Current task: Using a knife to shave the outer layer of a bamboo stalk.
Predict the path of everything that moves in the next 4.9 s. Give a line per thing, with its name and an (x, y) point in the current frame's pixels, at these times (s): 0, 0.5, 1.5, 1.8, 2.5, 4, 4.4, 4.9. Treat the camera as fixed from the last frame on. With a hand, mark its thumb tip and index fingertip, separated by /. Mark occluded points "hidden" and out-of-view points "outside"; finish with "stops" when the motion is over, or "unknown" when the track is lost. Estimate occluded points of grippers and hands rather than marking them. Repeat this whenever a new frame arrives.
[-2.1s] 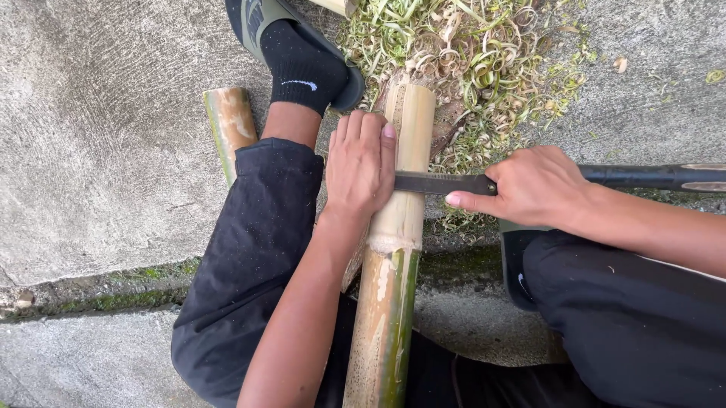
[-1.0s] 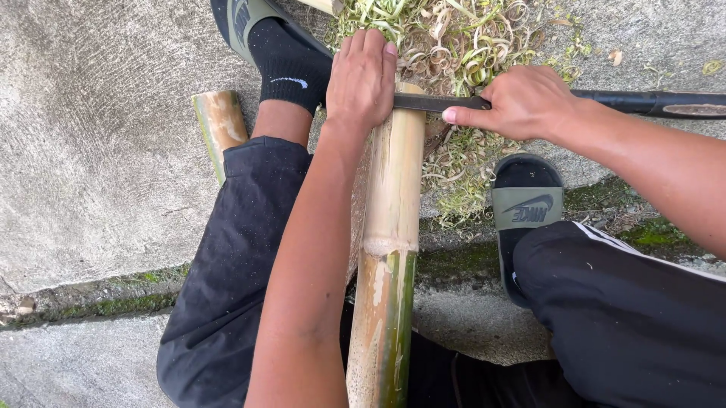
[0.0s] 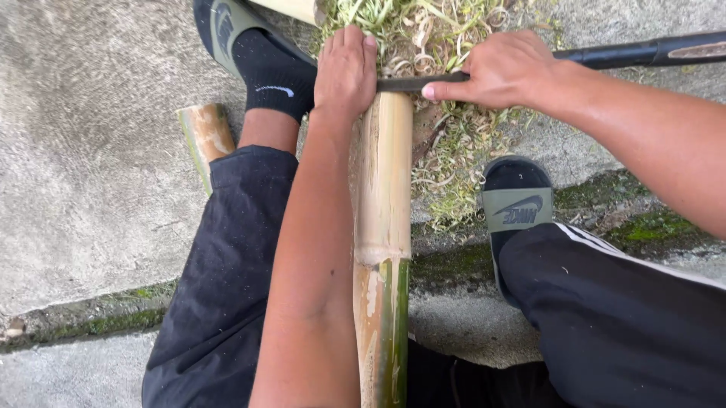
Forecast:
long knife with black handle: (458, 78) (495, 113) (500, 209) (496, 202) (497, 191) (497, 158) (494, 150) (495, 131)
long partly shaved bamboo stalk: (382, 256) (387, 250) (400, 247) stops
left hand: (371, 33)/(363, 41) (415, 216)/(354, 179) (413, 152)/(398, 136) (420, 139)/(410, 127) (411, 121)/(408, 118) (414, 88)/(409, 91) (409, 80)/(406, 85) (408, 60)/(402, 71)
right hand: (434, 100)/(505, 98) (502, 125)/(551, 159) (472, 229)/(516, 222) (468, 224)/(515, 218) (466, 209)/(523, 208) (466, 178)/(523, 181) (465, 169)/(524, 171) (465, 152)/(522, 152)

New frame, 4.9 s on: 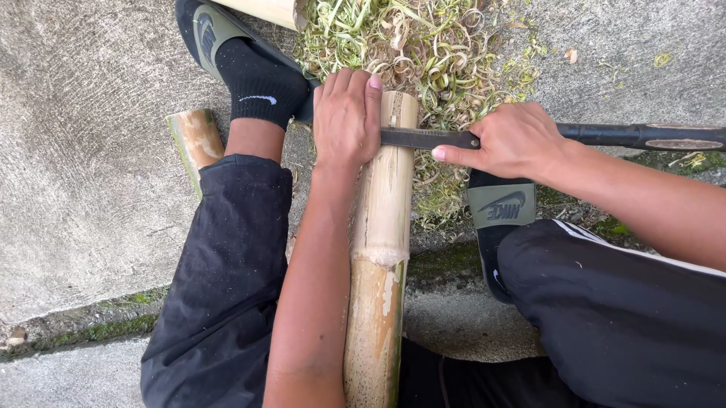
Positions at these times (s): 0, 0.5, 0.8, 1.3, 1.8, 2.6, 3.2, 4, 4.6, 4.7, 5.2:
long knife with black handle: (466, 141) (465, 114) (465, 101) (475, 120) (466, 189) (471, 158) (470, 142) (473, 98) (471, 200) (472, 193) (469, 182)
left hand: (374, 76)/(371, 86) (373, 52)/(370, 66) (372, 43)/(368, 57) (390, 47)/(374, 51) (372, 136)/(368, 132) (374, 101)/(372, 104) (373, 87)/(371, 93) (382, 39)/(374, 48) (371, 146)/(361, 132) (366, 141)/(356, 125) (367, 125)/(359, 115)
right hand: (440, 162)/(497, 158) (439, 137)/(500, 133) (438, 124)/(500, 121) (448, 142)/(498, 148) (440, 212)/(498, 208) (445, 181)/(508, 178) (445, 166)/(510, 161) (448, 118)/(508, 120) (448, 220)/(504, 213) (446, 214)/(505, 208) (444, 201)/(501, 195)

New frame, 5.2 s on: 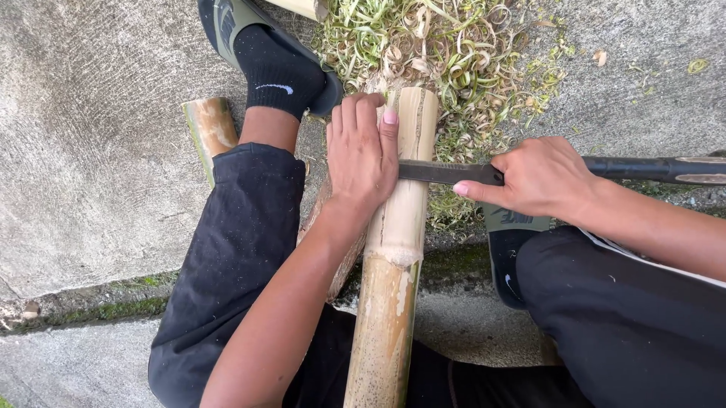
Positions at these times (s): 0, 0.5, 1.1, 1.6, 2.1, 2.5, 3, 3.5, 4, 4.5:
long knife with black handle: (490, 175) (491, 132) (492, 97) (488, 173) (482, 165) (485, 138) (489, 112) (490, 97) (494, 126) (492, 211)
left hand: (389, 110)/(381, 99) (392, 69)/(382, 66) (394, 32)/(383, 32) (388, 116)/(376, 105) (381, 115)/(375, 104) (389, 84)/(381, 80) (392, 59)/(385, 62) (392, 49)/(380, 38) (402, 56)/(380, 29) (402, 159)/(379, 127)
right hand: (462, 194)/(521, 191) (463, 154)/(526, 152) (463, 120)/(527, 118) (456, 190)/(520, 193) (453, 186)/(525, 186) (457, 160)/(528, 158) (461, 137)/(533, 133) (461, 123)/(534, 119) (465, 149)/(530, 153) (463, 233)/(511, 223)

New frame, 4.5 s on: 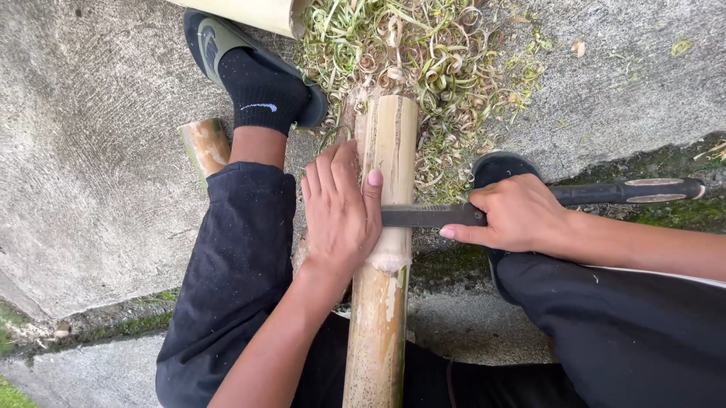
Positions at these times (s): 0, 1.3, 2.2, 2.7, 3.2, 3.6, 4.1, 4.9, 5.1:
long knife with black handle: (472, 215) (470, 196) (470, 141) (465, 108) (468, 103) (465, 210) (462, 205) (465, 136) (461, 122)
left hand: (375, 172)/(350, 142) (369, 147)/(353, 126) (373, 87)/(358, 73) (370, 54)/(354, 44) (381, 43)/(362, 34) (363, 159)/(350, 143) (360, 156)/(348, 142) (366, 81)/(353, 72) (362, 67)/(350, 59)
right hand: (449, 238)/(498, 223) (445, 218)/(507, 208) (444, 163)/(504, 159) (440, 130)/(501, 126) (441, 123)/(501, 124) (438, 227)/(493, 220) (436, 225)/(499, 215) (439, 160)/(502, 155) (436, 145)/(498, 141)

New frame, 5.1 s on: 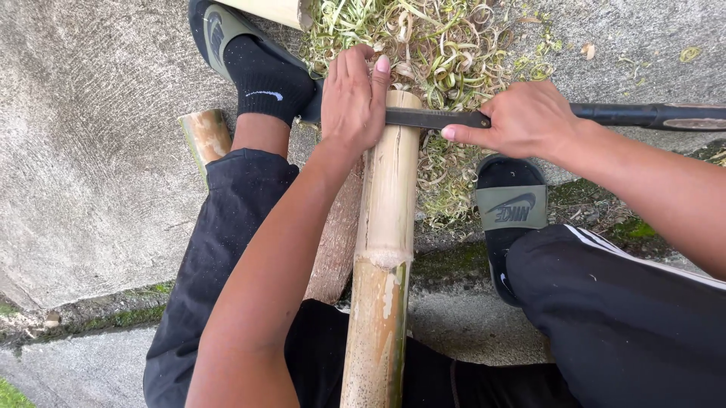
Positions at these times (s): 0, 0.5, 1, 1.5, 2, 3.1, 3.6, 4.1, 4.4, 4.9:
long knife with black handle: (476, 119) (486, 128) (484, 211) (482, 195) (480, 175) (483, 98) (480, 209) (479, 202) (479, 194) (476, 159)
left hand: (382, 60)/(370, 54) (396, 57)/(377, 43) (385, 161)/(370, 144) (384, 139)/(371, 125) (379, 116)/(369, 109) (387, 44)/(368, 44) (377, 169)/(364, 158) (377, 154)/(365, 146) (374, 144)/(364, 138) (369, 108)/(361, 108)
right hand: (450, 142)/(512, 140) (459, 147)/(514, 153) (456, 233)/(505, 226) (455, 216)/(510, 210) (453, 195)/(515, 191) (455, 123)/(511, 125) (454, 231)/(507, 223) (454, 223)/(509, 215) (454, 216)/(515, 208) (450, 182)/(513, 179)

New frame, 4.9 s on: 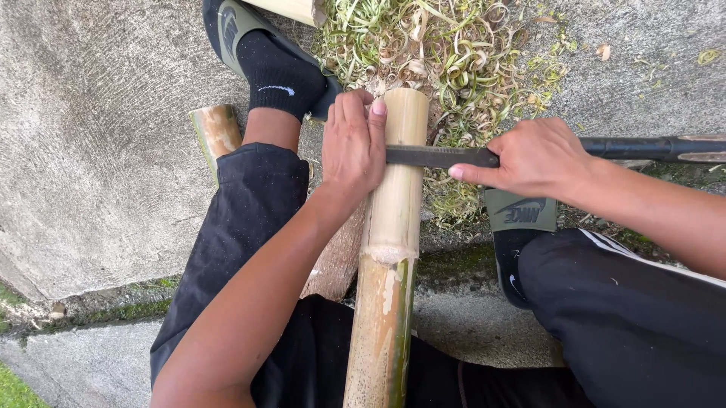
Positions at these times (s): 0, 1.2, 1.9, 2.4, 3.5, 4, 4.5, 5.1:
long knife with black handle: (485, 158) (488, 200) (487, 198) (486, 167) (482, 101) (491, 184) (486, 206) (488, 186)
left hand: (379, 102)/(370, 102) (405, 154)/(389, 132) (403, 144)/(388, 121) (397, 111)/(383, 94) (398, 44)/(381, 39) (396, 127)/(372, 116) (386, 156)/(374, 139) (388, 138)/(377, 121)
right hand: (459, 180)/(522, 178) (459, 219)/(515, 214) (460, 215)/(514, 211) (458, 187)/(517, 185) (457, 121)/(518, 121) (465, 201)/(520, 203) (459, 223)/(521, 219) (460, 207)/(526, 203)

